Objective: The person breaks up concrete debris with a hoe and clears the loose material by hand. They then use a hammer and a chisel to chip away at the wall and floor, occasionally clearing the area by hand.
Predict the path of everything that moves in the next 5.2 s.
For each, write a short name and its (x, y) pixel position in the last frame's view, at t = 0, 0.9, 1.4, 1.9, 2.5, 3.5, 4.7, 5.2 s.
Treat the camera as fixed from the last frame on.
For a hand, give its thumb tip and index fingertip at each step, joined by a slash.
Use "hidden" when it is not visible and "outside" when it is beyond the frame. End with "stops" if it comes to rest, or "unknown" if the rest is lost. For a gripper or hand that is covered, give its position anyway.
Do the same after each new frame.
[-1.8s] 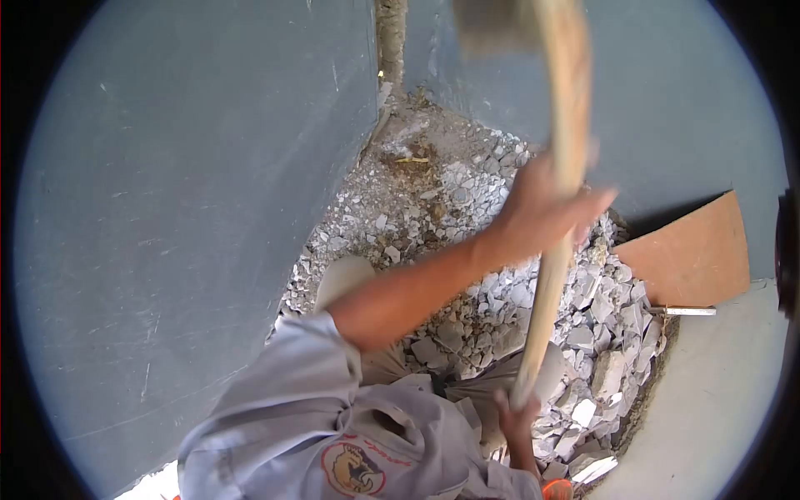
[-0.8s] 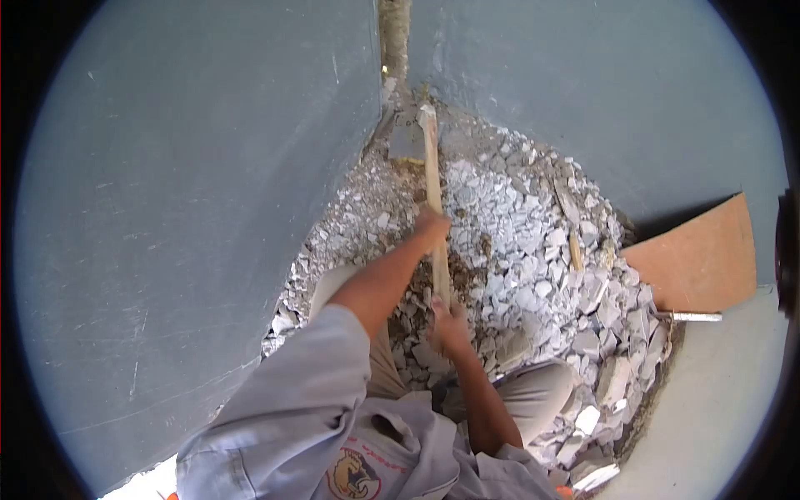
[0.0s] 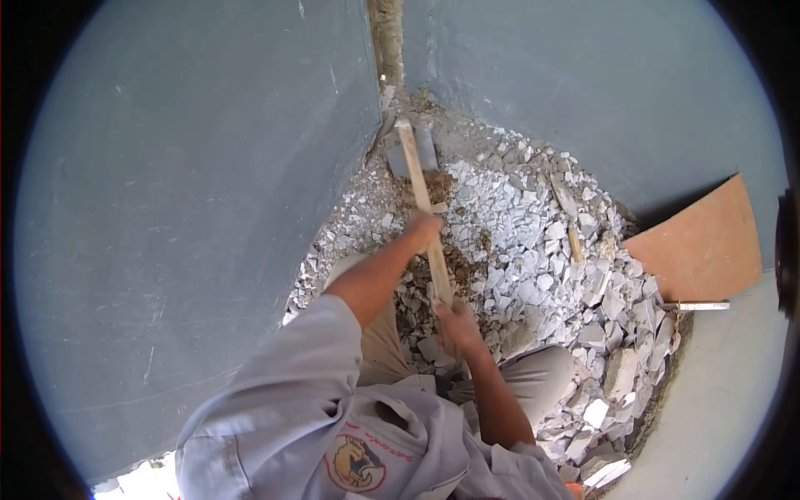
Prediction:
wooden-handled hoe: (422, 200) (533, 262) (465, 72) (415, 177) (415, 175) (495, 80) (483, 233) (544, 304)
left hand: (440, 222)/(434, 226) (560, 302)/(558, 299) (478, 129)/(449, 117) (435, 224)/(419, 220) (433, 223)/(416, 212) (523, 93)/(516, 68) (508, 248)/(499, 258) (573, 327)/(571, 327)
right hand: (438, 309)/(440, 316) (567, 452)/(578, 450) (425, 185)/(437, 169) (418, 262)/(422, 274) (418, 268)/(418, 279) (475, 356)/(492, 343) (516, 383)/(513, 387) (586, 484)/(596, 487)

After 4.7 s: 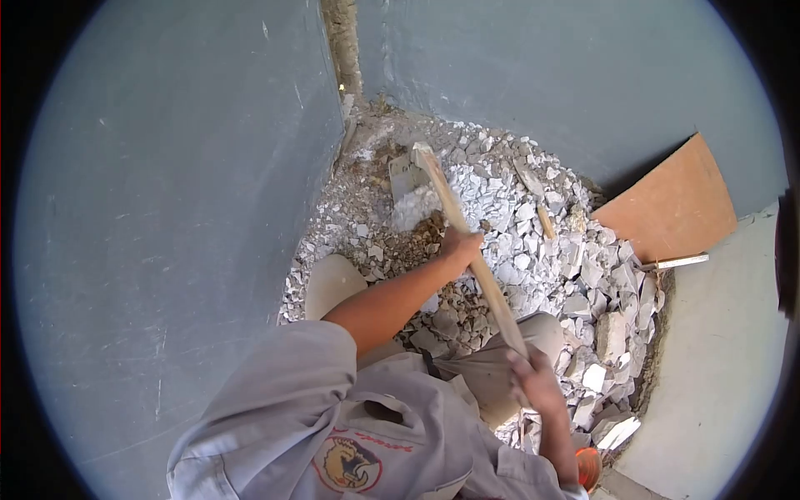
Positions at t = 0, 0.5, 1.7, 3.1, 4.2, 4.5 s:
wooden-handled hoe: (458, 222) (525, 280) (423, 198) (492, 189) (420, 212) (420, 186)
left hand: (483, 233)/(476, 244) (555, 296)/(553, 296) (442, 233)/(420, 221) (530, 213)/(530, 219) (439, 229)/(430, 232) (440, 208)/(428, 203)
right hand: (511, 354)/(510, 359) (599, 441)/(610, 442) (438, 281)/(438, 291) (578, 367)/(589, 356) (443, 340)/(453, 345) (435, 336)/(447, 334)

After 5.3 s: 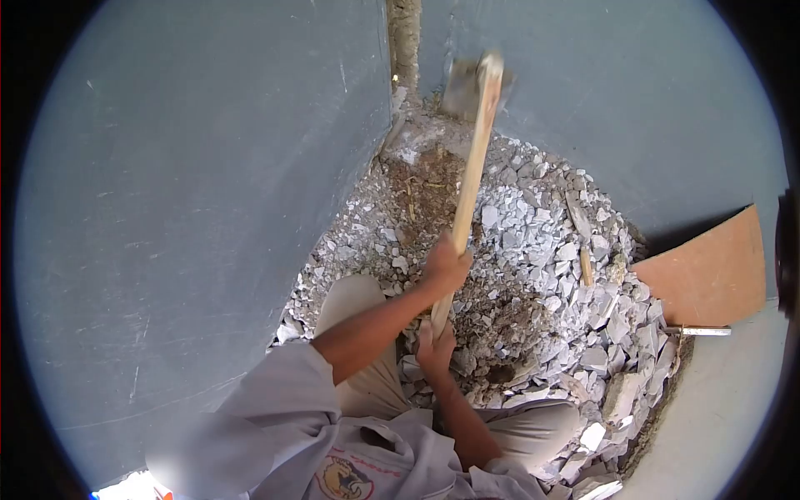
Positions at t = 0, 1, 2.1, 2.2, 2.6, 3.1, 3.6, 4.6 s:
wooden-handled hoe: (474, 172) (438, 220) (452, 225) (473, 227) (465, 242) (430, 217) (467, 288) (561, 402)
left hand: (467, 252)/(450, 240) (451, 269)/(439, 264) (463, 254)/(445, 240) (486, 248)/(466, 234) (482, 264)/(463, 252) (441, 235)/(421, 223) (455, 221)/(449, 225) (554, 375)/(550, 380)
right hand: (425, 323)/(428, 322) (435, 336)/(436, 343) (455, 360)/(458, 366) (485, 383)/(485, 388) (472, 410)/(478, 409) (442, 354)/(454, 357) (509, 430)/(525, 424) (676, 483)/(680, 483)

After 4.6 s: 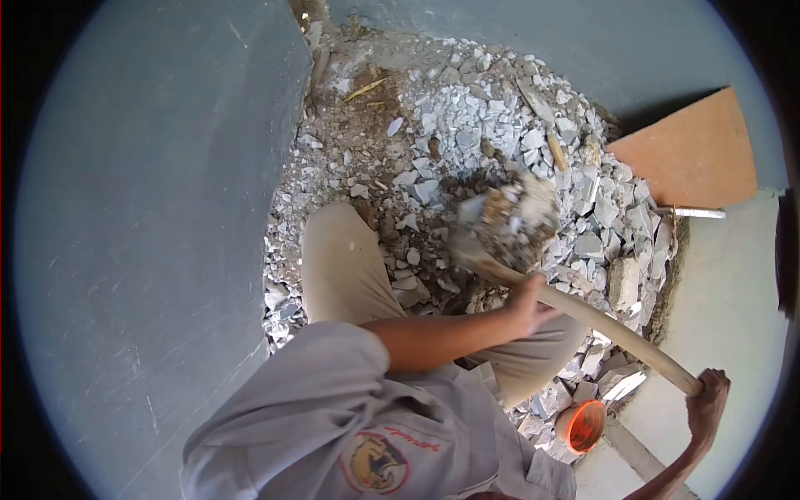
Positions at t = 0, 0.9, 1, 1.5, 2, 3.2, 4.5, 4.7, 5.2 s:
wooden-handled hoe: (560, 301) (572, 281) (580, 285) (432, 187) (554, 263) (367, 49) (360, 91) (360, 83) (389, 17)
left hand: (545, 273)/(543, 278) (576, 259)/(573, 262) (592, 267)/(589, 272) (419, 151)/(420, 163) (545, 239)/(546, 249) (387, 140)/(361, 125) (386, 157)/(381, 162) (393, 133)/(387, 143) (408, 80)/(391, 76)
right hand: (699, 385)/(703, 386) (674, 400)/(675, 404) (683, 405)/(685, 411) (578, 312)/(580, 308) (706, 322)/(708, 325) (363, 186)/(367, 183) (368, 210)/(377, 213) (370, 176)/(375, 186) (396, 201)/(409, 196)

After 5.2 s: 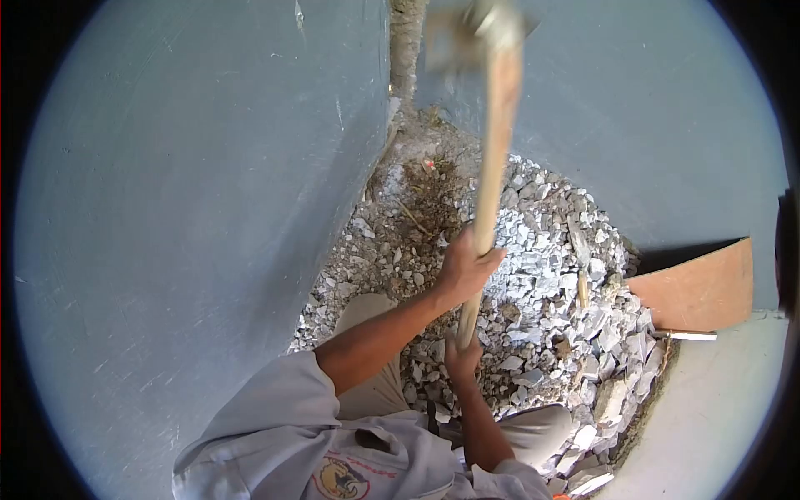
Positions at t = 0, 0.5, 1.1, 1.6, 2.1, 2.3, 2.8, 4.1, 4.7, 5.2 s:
wooden-handled hoe: (495, 156) (430, 216) (444, 228) (437, 209) (448, 224) (470, 251) (507, 303) (452, 249) (523, 330) (615, 299)
left hand: (505, 250)/(490, 236) (443, 291)/(436, 287) (452, 251)/(433, 238) (445, 244)/(423, 223) (455, 255)/(432, 230) (474, 278)/(454, 258) (528, 314)/(515, 316) (463, 297)/(441, 277) (541, 334)/(536, 334) (628, 358)/(624, 340)
right hand: (449, 332)/(459, 328) (417, 335)/(424, 334) (438, 364)/(432, 372) (425, 350)/(423, 359) (454, 342)/(449, 354) (475, 375)/(468, 389) (538, 446)/(541, 441) (454, 354)/(453, 363) (555, 485)/(559, 487) (580, 482)/(598, 472)

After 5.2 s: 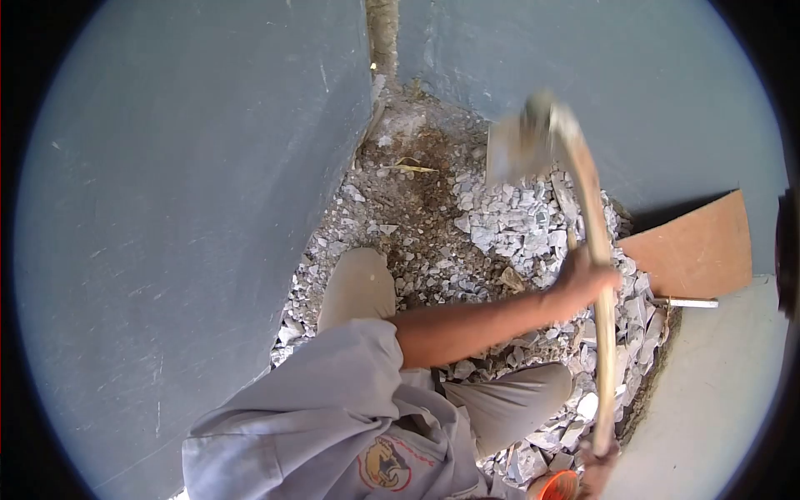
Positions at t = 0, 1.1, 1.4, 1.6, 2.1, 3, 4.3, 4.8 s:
wooden-handled hoe: (596, 231) (513, 293) (559, 257) (587, 143) (438, 174) (419, 220) (426, 199) (407, 210)
left hand: (615, 277)/(608, 261) (540, 308)/(536, 309) (588, 289)/(583, 289) (628, 177)/(613, 146) unknown
right hand: (585, 442)/(603, 431) (572, 455)/(578, 450) (585, 442)/(596, 440) (521, 386)/(534, 370) (433, 274)/(433, 280) (420, 261)/(417, 270) (431, 252)/(432, 259) (399, 303)/(409, 307)

